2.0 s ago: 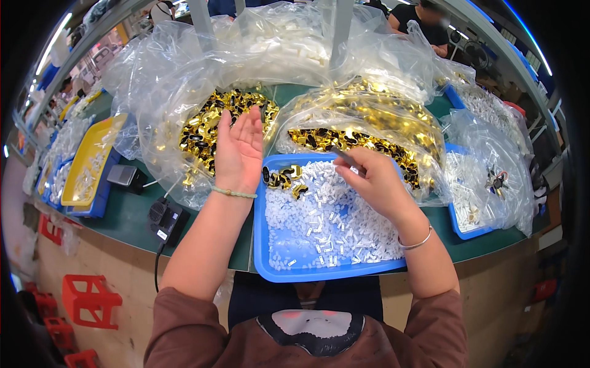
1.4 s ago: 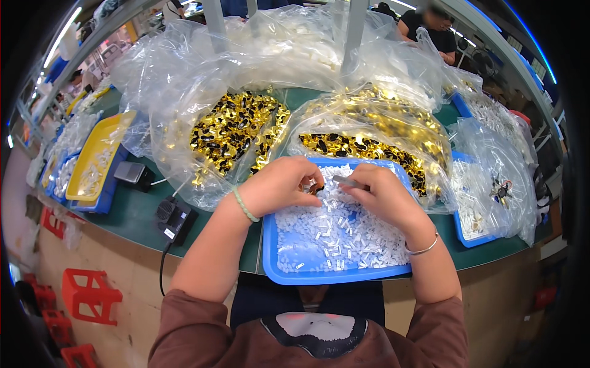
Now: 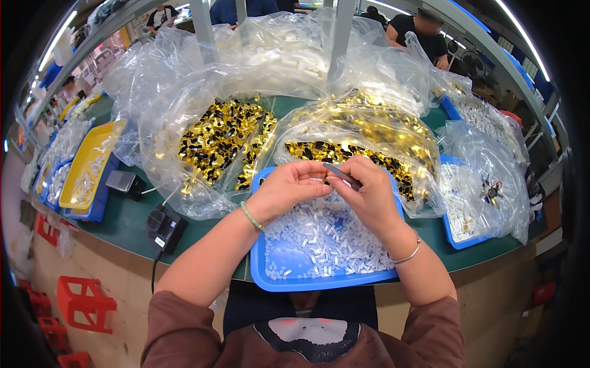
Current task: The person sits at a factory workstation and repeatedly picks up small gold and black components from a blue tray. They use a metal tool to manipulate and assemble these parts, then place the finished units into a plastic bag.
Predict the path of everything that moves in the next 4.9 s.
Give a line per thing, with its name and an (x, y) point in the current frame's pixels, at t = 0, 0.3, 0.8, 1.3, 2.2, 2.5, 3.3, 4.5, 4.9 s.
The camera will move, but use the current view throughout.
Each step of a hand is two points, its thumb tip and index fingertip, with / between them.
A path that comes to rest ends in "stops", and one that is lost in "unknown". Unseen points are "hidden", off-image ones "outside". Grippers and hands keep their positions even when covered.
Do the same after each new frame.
metal tweezers: (342, 175) (340, 179) (347, 174) (338, 186) (327, 189) (333, 191) hidden hidden (358, 191)
gold and black component: (325, 180) (328, 182) (330, 173) (326, 180) hidden hidden (318, 177) (314, 165) (312, 159)
left hand: (329, 189)/(332, 170) (329, 190)/(333, 169) (324, 179)/(331, 166) (321, 187)/(331, 175) (317, 186)/(325, 180) (319, 185)/(328, 178) (312, 180)/(324, 172) (312, 169)/(319, 157) (312, 165)/(317, 147)
right hand: (334, 180)/(339, 177) (336, 181)/(342, 174) (343, 183)/(334, 167) (336, 194)/(329, 175) (328, 196)/(322, 182) (328, 196)/(325, 180) (482, 189)/(493, 182) (448, 160)/(449, 152) (361, 204)/(359, 193)

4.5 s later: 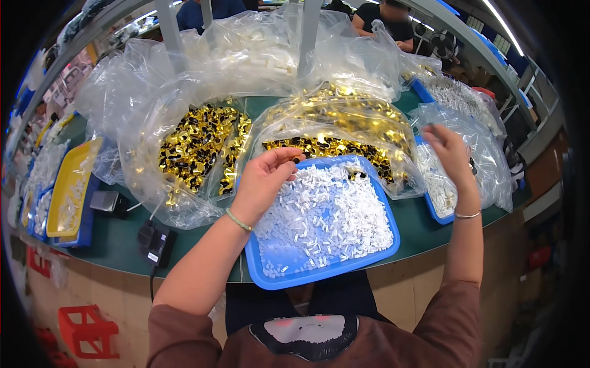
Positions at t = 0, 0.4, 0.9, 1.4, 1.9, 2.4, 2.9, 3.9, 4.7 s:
metal tweezers: hidden (341, 180) (330, 190) (326, 200) (326, 193) (347, 156) (341, 165) (345, 154) (341, 155)
gold and black component: (296, 160) (294, 155) (291, 154) (294, 154) (298, 159) (313, 170) (312, 171) stops
left hand: (294, 165)/(300, 152) (295, 161)/(297, 142) (298, 163)/(295, 140) (293, 156)/(299, 142) (296, 159)/(301, 145) (308, 171)/(314, 159) (314, 179)/(314, 164) (315, 179)/(316, 168) (318, 183)/(316, 168)
right hand: (426, 142)/(426, 134) (346, 193)/(343, 182) (332, 203)/(333, 192) (334, 211)/(333, 198) (332, 206)/(329, 197) (331, 170)/(330, 164) (328, 173)/(329, 168) (327, 169)/(326, 172) (330, 168)/(327, 175)

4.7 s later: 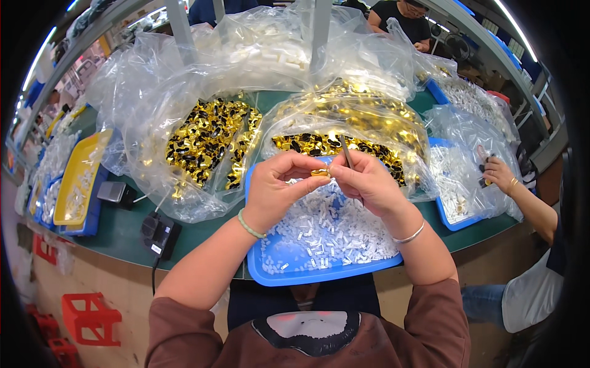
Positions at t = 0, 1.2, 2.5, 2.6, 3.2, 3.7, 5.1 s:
metal tweezers: (347, 154) (348, 158) (330, 206) (332, 206) (343, 156) (345, 153) (328, 192)
gold and black component: hidden hidden (277, 195) (278, 194) (317, 167) (322, 168) (301, 160)
left hand: (323, 182)/(321, 166) (325, 184)/(324, 169) (276, 204)/(282, 192) (276, 203)/(283, 192) (309, 169)/(316, 158) (319, 177)/(321, 154) (295, 151)/(301, 143)
right hand: (335, 166)/(332, 174) (335, 167)/(339, 172) (337, 221)/(338, 210) (338, 219)/(339, 208) (334, 173)/(333, 168) (334, 170)/(329, 167) (331, 202)/(330, 193)

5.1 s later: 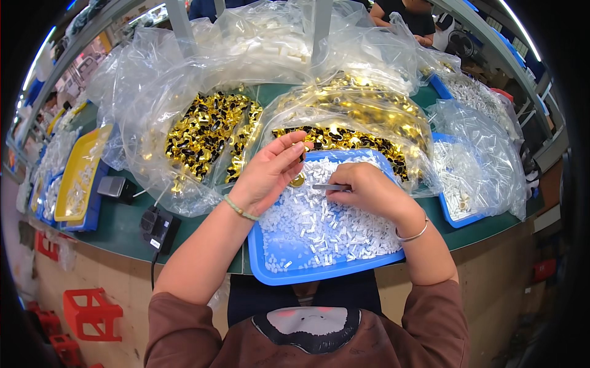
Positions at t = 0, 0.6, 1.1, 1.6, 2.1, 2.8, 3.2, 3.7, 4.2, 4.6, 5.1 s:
metal tweezers: (331, 187) (340, 163) (339, 163) (334, 165) (330, 170) (342, 168) (343, 164) (340, 172) (335, 177) (340, 165) (342, 165)
gold and black component: (302, 154) (320, 171) (320, 170) (319, 170) (321, 167) (318, 168) (319, 163) (313, 165) (311, 169) (320, 163) hidden
left hand: (297, 145)/(303, 136) (313, 158)/(326, 155) (313, 157)/(323, 154) (312, 161)/(325, 153) (314, 159)/(327, 153) (309, 157)/(324, 152) (317, 165)/(325, 153) (318, 172)/(326, 159) (313, 172)/(326, 163) (311, 164)/(325, 153) (285, 148)/(297, 139)
right hand: (333, 197)/(333, 188) (331, 171)/(334, 163) (331, 173)/(330, 162) (328, 173)/(331, 164) (329, 176)/(335, 169) (328, 175)/(322, 155) (330, 172)/(327, 156) (330, 178)/(328, 164) (328, 183)/(325, 170) (333, 173)/(331, 160) (331, 173)/(331, 162)

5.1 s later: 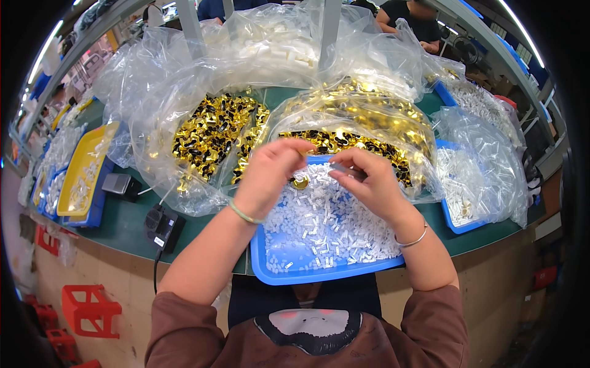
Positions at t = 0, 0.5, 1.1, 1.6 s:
metal tweezers: (346, 169) (334, 194) (346, 167) (353, 163)
gold and black component: (300, 181) (300, 181) (313, 158) (324, 163)
left hand: (291, 151)/(302, 142) (266, 138)/(284, 130) (310, 161)/(319, 158) (315, 160)/(326, 161)
right hand: (335, 176)/(335, 165) (333, 201)/(331, 192) (338, 177)/(339, 171) (340, 171)/(341, 163)

